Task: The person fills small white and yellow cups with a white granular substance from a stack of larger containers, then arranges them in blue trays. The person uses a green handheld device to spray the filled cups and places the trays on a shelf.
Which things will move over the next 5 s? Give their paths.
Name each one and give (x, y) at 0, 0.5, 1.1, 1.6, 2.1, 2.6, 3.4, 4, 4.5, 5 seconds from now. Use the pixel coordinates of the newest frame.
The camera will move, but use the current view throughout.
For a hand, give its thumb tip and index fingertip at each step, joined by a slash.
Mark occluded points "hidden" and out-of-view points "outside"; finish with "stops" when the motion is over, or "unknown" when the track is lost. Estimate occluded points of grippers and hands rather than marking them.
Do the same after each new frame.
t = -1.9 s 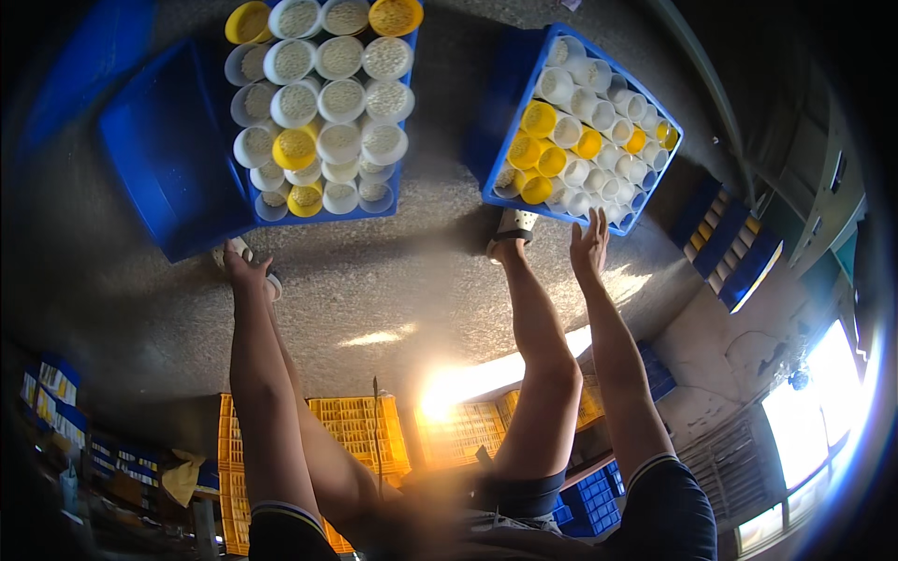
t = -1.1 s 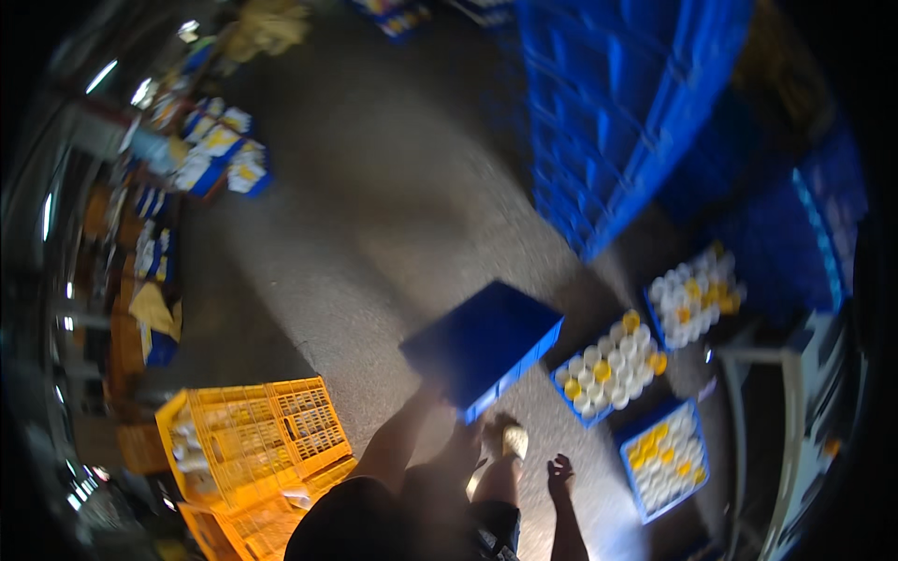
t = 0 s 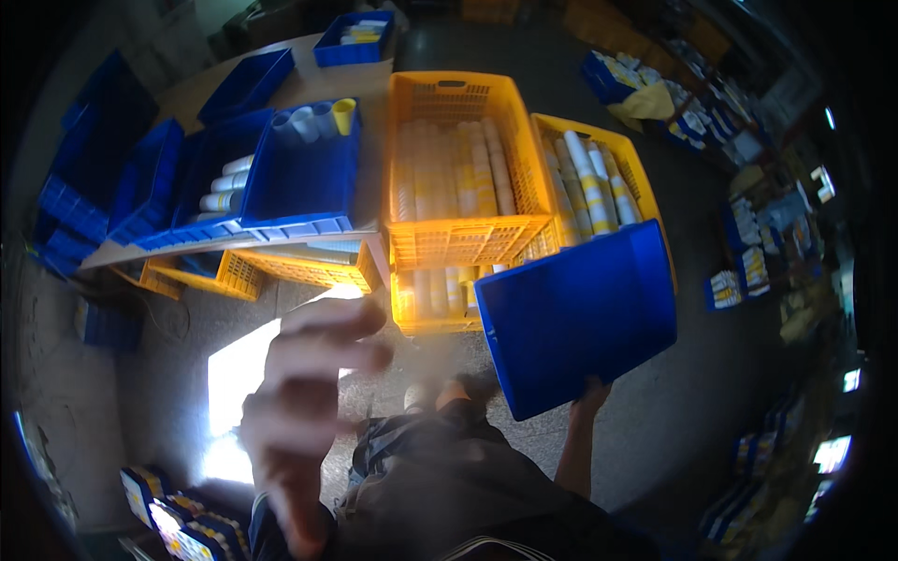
empty blue plastic tray: (578, 320) (387, 127) (255, 91) (246, 89) stops
short stack of white and yellow cups: (239, 165) (239, 165) (267, 161) (227, 123) (281, 126) (273, 107) (277, 121) hidden hidden hidden
short stack of white cups: (230, 182) (230, 182) (230, 182) (230, 182) (230, 182) (230, 182) (230, 182) (256, 176) (257, 154) (298, 148)
white plastic cup: hidden hidden hidden hidden hidden (323, 131) (339, 113) stops
left hand: (323, 555)/(365, 458) (249, 269)/(256, 235) (294, 172)/(292, 153) (240, 131)/(228, 115) (270, 155)/(279, 129) (264, 137)/(272, 121) (274, 134)/(280, 127) (272, 196)/(267, 166) (231, 163)/(241, 139) (269, 147)/(280, 131)
right hand: (587, 374)/(603, 355) (448, 144)/(446, 140) (286, 72)/(297, 77) (284, 111)/(294, 117) (324, 132)/(315, 145) (342, 122)/(327, 130) (304, 150)/(306, 146) (317, 145)/(315, 159) (311, 135)/(303, 165) (325, 135)/(308, 148)

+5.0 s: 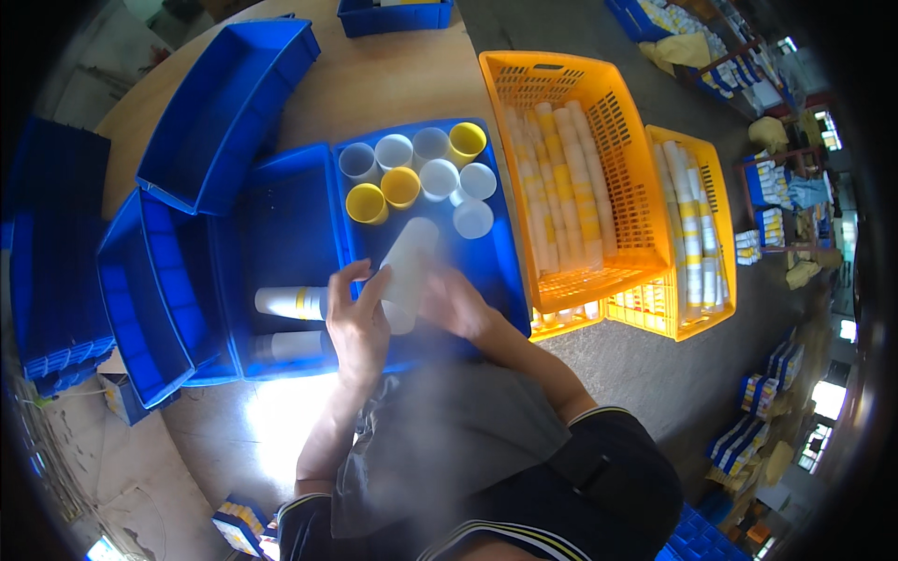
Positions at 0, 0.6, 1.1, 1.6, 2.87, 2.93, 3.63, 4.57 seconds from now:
short stack of white cups: (407, 273) (378, 272) hidden hidden hidden hidden hidden hidden
short white cup stack with yellow band: (292, 302) (292, 302) (289, 304) (406, 320) hidden hidden hidden hidden
short stack of white cups: (290, 345) (290, 345) (290, 345) (290, 345) (300, 339) (298, 338) (411, 350) (379, 334)
white plastic cup: hidden hidden hidden (461, 271) (493, 260) stops
left hand: (365, 295)/(381, 270) (356, 261)/(359, 246) (281, 303)/(265, 285) (372, 328)/(365, 322) (302, 351)/(295, 319) (303, 352)/(291, 321) (382, 355)/(397, 329) (340, 334)/(363, 315)
right hand: (437, 237)/(402, 246) (440, 230)/(422, 246) (422, 283)/(407, 279) (474, 250)/(445, 253) (440, 281)/(420, 289) (434, 280)/(412, 284) (424, 346)/(417, 315) (464, 321)/(487, 274)

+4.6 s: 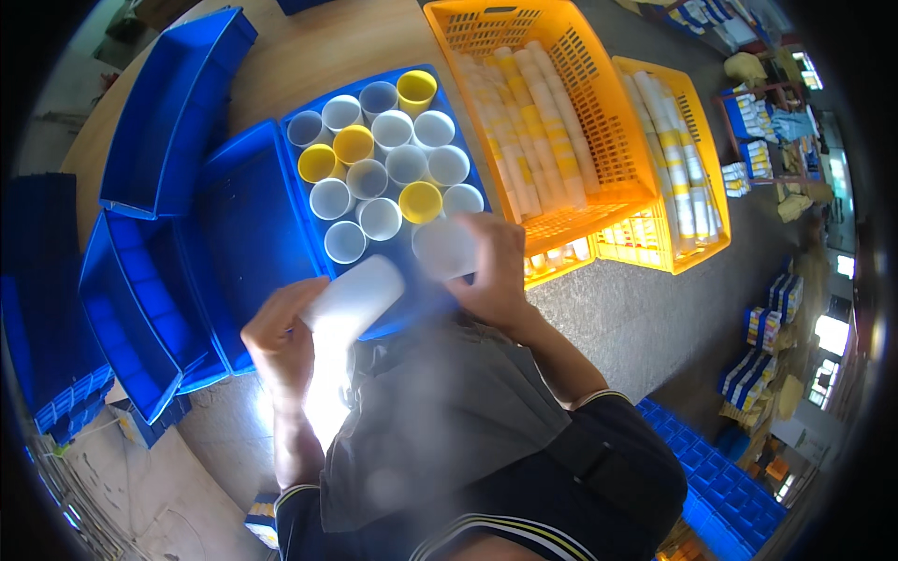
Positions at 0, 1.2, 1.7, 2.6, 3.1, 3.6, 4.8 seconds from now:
long stack of white and yellow cups: (494, 147) (477, 136) (519, 89) (391, 487) (397, 496) (403, 527) (220, 489)
white plastic cup: (445, 248) (478, 237) (478, 237) (478, 237) (478, 237) (478, 237) hidden
white plastic cup: hidden hidden hidden (571, 291) (490, 294) (490, 294) hidden
left hand: (309, 307)/(327, 284) (389, 288)/(364, 252) (385, 267)/(379, 237) (407, 406)/(409, 367) (407, 412)/(413, 374) (378, 446)/(375, 399) (239, 433)/(233, 361)
right hand: (438, 273)/(453, 219) (487, 213)/(502, 204) (510, 195)/(528, 179) (533, 275)/(574, 250) (420, 355)/(399, 353) (410, 305)/(410, 261) (412, 240)/(456, 188)

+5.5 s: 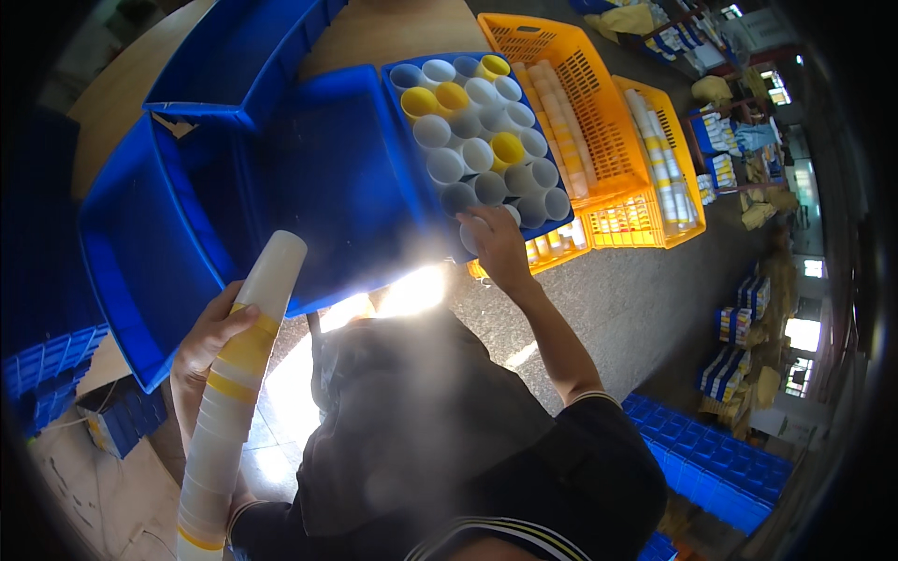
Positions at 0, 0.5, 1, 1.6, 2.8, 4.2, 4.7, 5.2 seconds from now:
blue plastic tray: (337, 182) (337, 182) (337, 182) (337, 182) (337, 182) (429, 267) (354, 233) (352, 230)
long stack of white and yellow cups: (236, 386) (331, 454) (326, 447) (298, 419) (317, 437) (374, 557) (283, 512) (290, 375)
white plastic cup: (477, 234) (507, 255) (482, 239) (491, 262) (502, 219) hidden hidden hidden
left hand: (260, 308)/(271, 289) (357, 392)/(349, 359) (345, 392)/(348, 354) (334, 359)/(338, 325) (350, 374)/(349, 339) (393, 506)/(370, 478) (224, 453)/(261, 420) (272, 274)/(317, 268)
right hand: (477, 233)/(465, 216) (507, 225)/(491, 226) (492, 214)/(484, 221) (500, 240)/(506, 234) (510, 201)/(521, 177) (521, 293)/(496, 274) (414, 332)/(405, 316) (316, 200)/(291, 212)

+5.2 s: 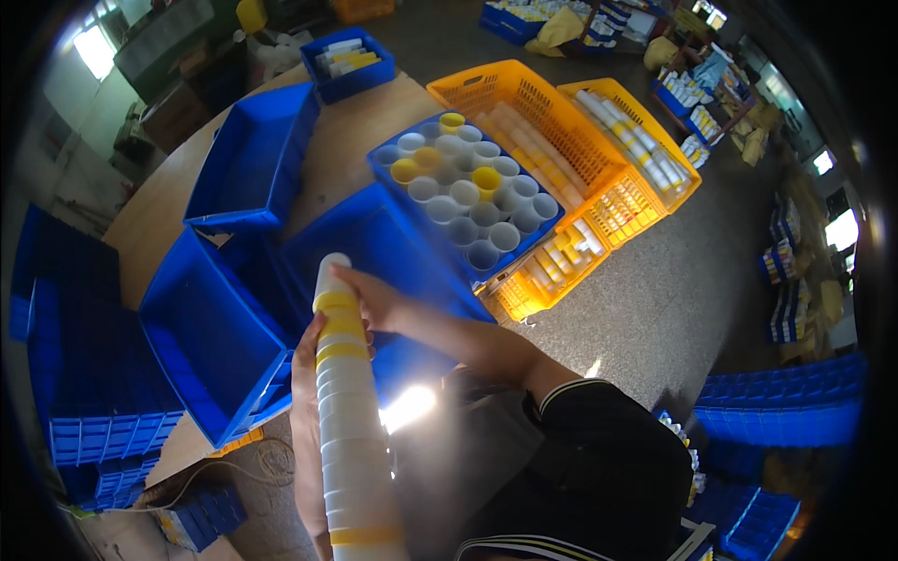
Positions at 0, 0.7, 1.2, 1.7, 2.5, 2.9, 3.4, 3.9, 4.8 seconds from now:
long stack of white and yellow cups: (348, 407) (332, 360) (339, 387) (356, 378) (355, 403) (370, 427) (360, 384) (360, 400) (394, 393)
left hand: (316, 311)/(352, 307) (308, 269)/(346, 269) (325, 290)/(354, 301) (334, 281)/(368, 291) (335, 316)/(351, 335) (344, 329)/(375, 347) (329, 319)/(376, 321) (333, 347)/(376, 357) (374, 353)/(400, 372)
right hand: (342, 265)/(327, 282) (355, 234)/(341, 254) (341, 263)/(332, 283) (378, 243)/(364, 261) (327, 298)/(328, 302) (356, 284)/(344, 297) (395, 278)/(383, 290) (355, 321)/(353, 318) (409, 364)/(403, 341)

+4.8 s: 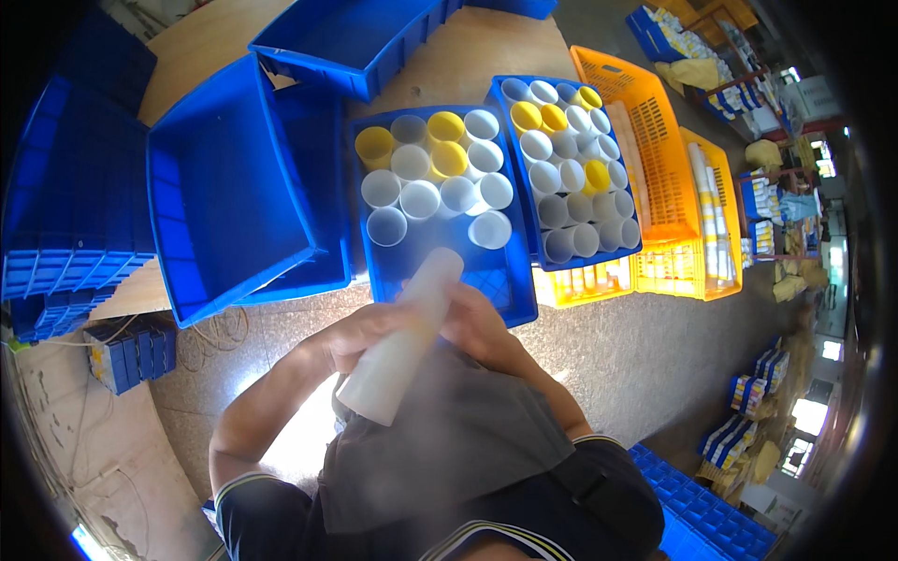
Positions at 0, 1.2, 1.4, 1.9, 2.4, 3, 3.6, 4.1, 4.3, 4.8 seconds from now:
long stack of white and yellow cups: (403, 337) (413, 328) (404, 334) (383, 336) (406, 333) hidden hidden hidden hidden hidden
short stack of white and yellow cups: hidden hidden hidden hidden hidden hidden (516, 7) (530, 34) (546, 28) (461, 353)
left hand: (418, 299)/(426, 323) (381, 346)/(395, 318) (368, 333)/(382, 308) (357, 330)/(340, 319) (390, 307)/(398, 299) (447, 348)/(429, 351) (480, 331)/(454, 329) (463, 324)/(452, 316) (516, 271)/(485, 256) (440, 376)/(421, 368)
right hand: (426, 307)/(431, 281) (459, 291)/(438, 285) (496, 277)/(465, 275) (468, 324)/(483, 285) (489, 302)/(494, 254) (534, 73)/(543, 52) (510, 16)/(519, 16) (542, 40)/(537, 25) (568, 52)/(561, 19) (564, 266)/(561, 204)

